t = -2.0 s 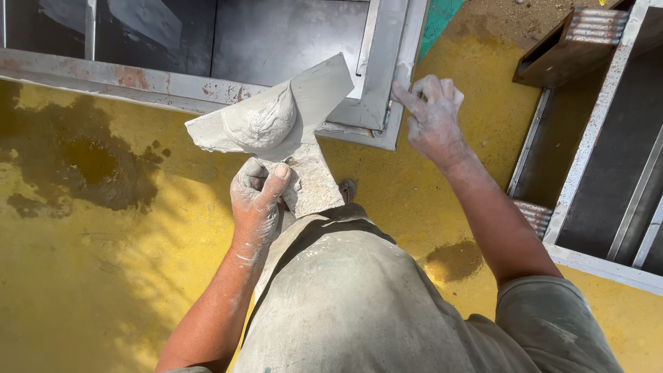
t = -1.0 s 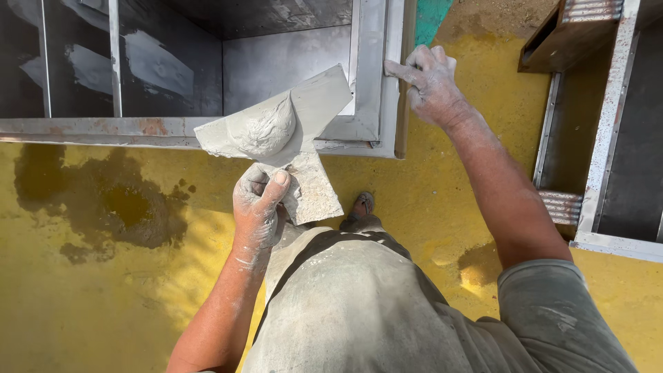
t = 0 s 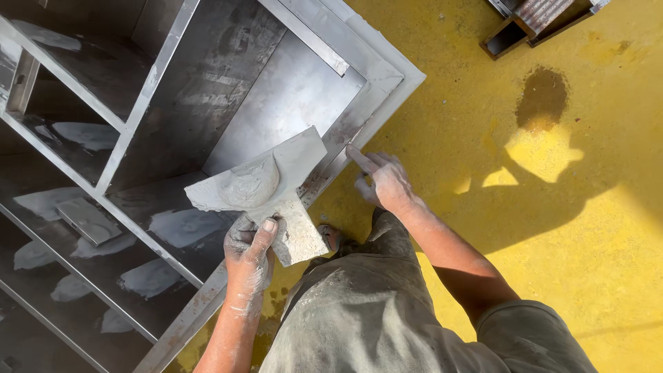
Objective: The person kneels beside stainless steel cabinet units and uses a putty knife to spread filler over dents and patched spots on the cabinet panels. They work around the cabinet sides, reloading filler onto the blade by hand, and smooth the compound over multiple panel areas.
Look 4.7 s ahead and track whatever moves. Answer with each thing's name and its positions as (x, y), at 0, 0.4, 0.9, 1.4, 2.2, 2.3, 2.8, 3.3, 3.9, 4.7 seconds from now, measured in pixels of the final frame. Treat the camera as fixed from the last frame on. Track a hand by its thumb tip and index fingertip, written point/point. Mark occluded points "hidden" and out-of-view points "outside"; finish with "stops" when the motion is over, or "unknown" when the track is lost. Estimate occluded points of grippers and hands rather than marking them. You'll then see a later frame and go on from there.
T-shaped putty knife: (269, 192) (271, 193) (275, 191) (276, 193) (279, 203) (280, 200) (298, 186) (337, 188) (392, 185) (407, 170)
lump of grey filler putty: (250, 183) (254, 185) (258, 183) (258, 185) (260, 194) (261, 191) (279, 179) (323, 169) (366, 176) (391, 159)
left hand: (271, 223)/(269, 206) (270, 229)/(271, 210) (272, 224)/(273, 210) (272, 226)/(274, 210) (280, 231)/(280, 216) (283, 229)/(283, 216) (298, 220)/(299, 210) (316, 205)/(330, 191) (366, 206)/(363, 180) (377, 220)/(379, 195)
right hand: (362, 178)/(350, 141) (420, 137)/(421, 92) (378, 145)/(397, 94) (380, 146)/(400, 92) (394, 174)/(381, 138) (389, 178)/(363, 152) (426, 118)/(382, 107) (437, 132)/(449, 50) (423, 75)/(397, 62) (399, 149)/(398, 105)

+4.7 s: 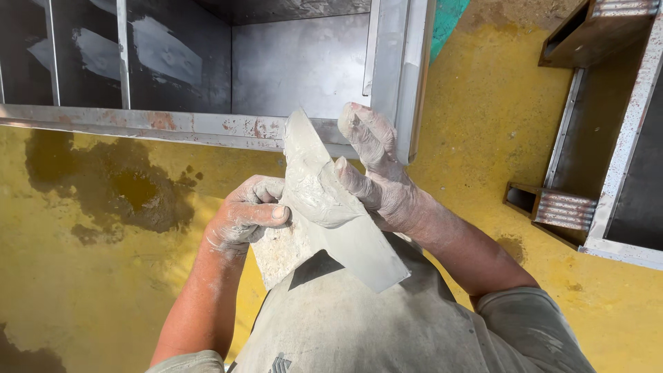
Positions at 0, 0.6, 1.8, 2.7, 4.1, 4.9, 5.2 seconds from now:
T-shaped putty knife: (323, 212) (197, 188) (292, 222) (404, 111) (438, 120) (468, 118) (414, 73)
lump of grey filler putty: (323, 194) (190, 173) (280, 213) (370, 95) (265, 171) (279, 169) (294, 164)
left hand: (262, 220)/(290, 206) (157, 202)/(190, 181) (269, 250)/(283, 226) (260, 210)/(298, 124) (192, 177)/(233, 108) (220, 176)/(261, 116) (230, 173)/(278, 114)
right hand: (333, 195)/(343, 173) (303, 154)/(336, 122) (398, 201)/(378, 177) (424, 167)/(398, 96) (498, 156)/(446, 117) (519, 137)/(470, 110) (463, 85)/(416, 65)

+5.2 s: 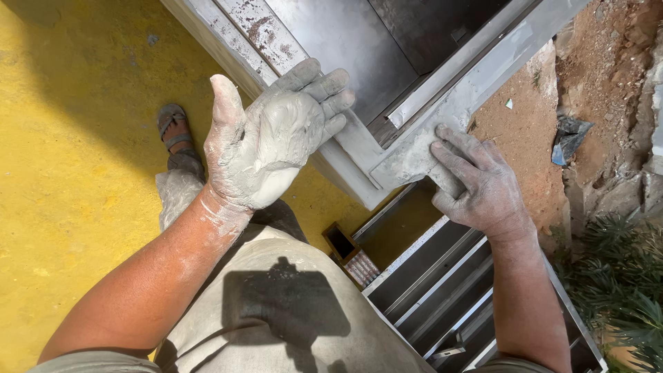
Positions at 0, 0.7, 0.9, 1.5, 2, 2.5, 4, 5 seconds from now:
T-shaped putty knife: (425, 148) (409, 202) (366, 120) (427, 195) (427, 166) (447, 128) outside (397, 300)
lump of grey filler putty: (284, 137) (229, 120) (247, 120) (247, 117) (277, 131) (283, 125) outside (416, 308)
left hand: (192, 72)/(306, 62) (144, 61)/(268, 50) (141, 46)/(268, 47) (167, 59)/(289, 51) (218, 61)/(327, 66) (215, 59)/(327, 67) outside (504, 300)/(475, 263)
right hand: (445, 190)/(437, 148) (419, 253)/(410, 213) (388, 195)/(367, 139) (445, 241)/(433, 202) (454, 223)/(436, 183) (477, 180)/(457, 136) outside/(384, 355) (406, 324)/(375, 279)

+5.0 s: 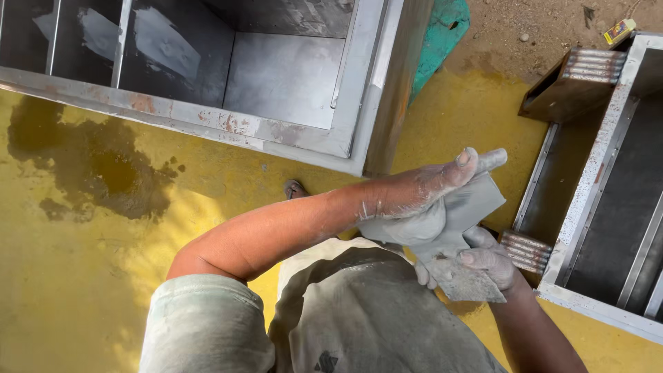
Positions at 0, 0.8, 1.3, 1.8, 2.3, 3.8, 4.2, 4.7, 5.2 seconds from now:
T-shaped putty knife: (448, 233) (236, 156) (266, 152) (450, 91) (654, 12) outside outside outside outside
lump of grey filler putty: (414, 221) (218, 147) (258, 138) (448, 70) outside outside outside outside outside
left hand: (453, 164)/(489, 154) (259, 215)/(261, 205) (265, 205)/(271, 191) (421, 145)/(426, 137) (607, 61)/(596, 67) outside outside outside outside
right hand: (464, 250)/(420, 225) (351, 160)/(387, 100) (373, 162)/(410, 112) (511, 144)/(556, 82) outside/(662, 17) outside outside outside outside

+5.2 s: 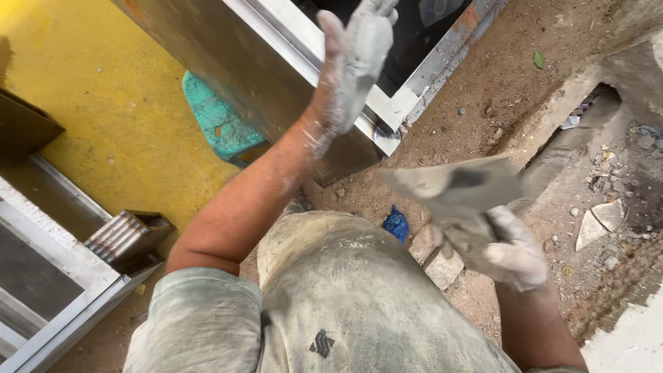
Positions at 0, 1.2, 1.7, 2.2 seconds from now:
T-shaped putty knife: (458, 197) (427, 163) (426, 181) (413, 125)
lump of grey filler putty: (363, 54) (335, 67) (330, 65) (324, 62)
left hand: (328, 35)/(378, 7) (282, 30)/(319, 33) unknown
right hand: (490, 253)/(459, 192) (445, 186)/(428, 153) (447, 200)/(430, 165) (447, 164)/(429, 131)

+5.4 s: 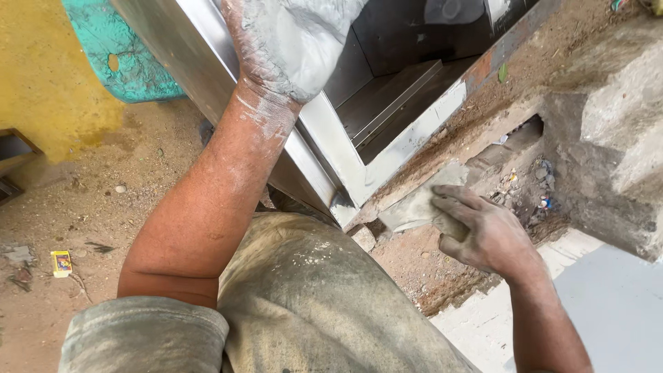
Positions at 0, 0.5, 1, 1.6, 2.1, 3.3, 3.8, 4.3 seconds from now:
T-shaped putty knife: (427, 205) (444, 125) (446, 179) (479, 115) (467, 127) (337, 110) (369, 104) (300, 43)
lump of grey filler putty: (306, 47) (300, 53) (297, 50) (290, 41) (283, 32) (222, 233) (259, 249) (273, 247)
right hand: (442, 227)/(431, 186) (464, 167)/(456, 120) (473, 197)/(451, 164) (474, 148)/(477, 130) (487, 165)/(462, 139) (409, 118)/(372, 124) (418, 111)/(375, 115) (370, 44)/(324, 54)

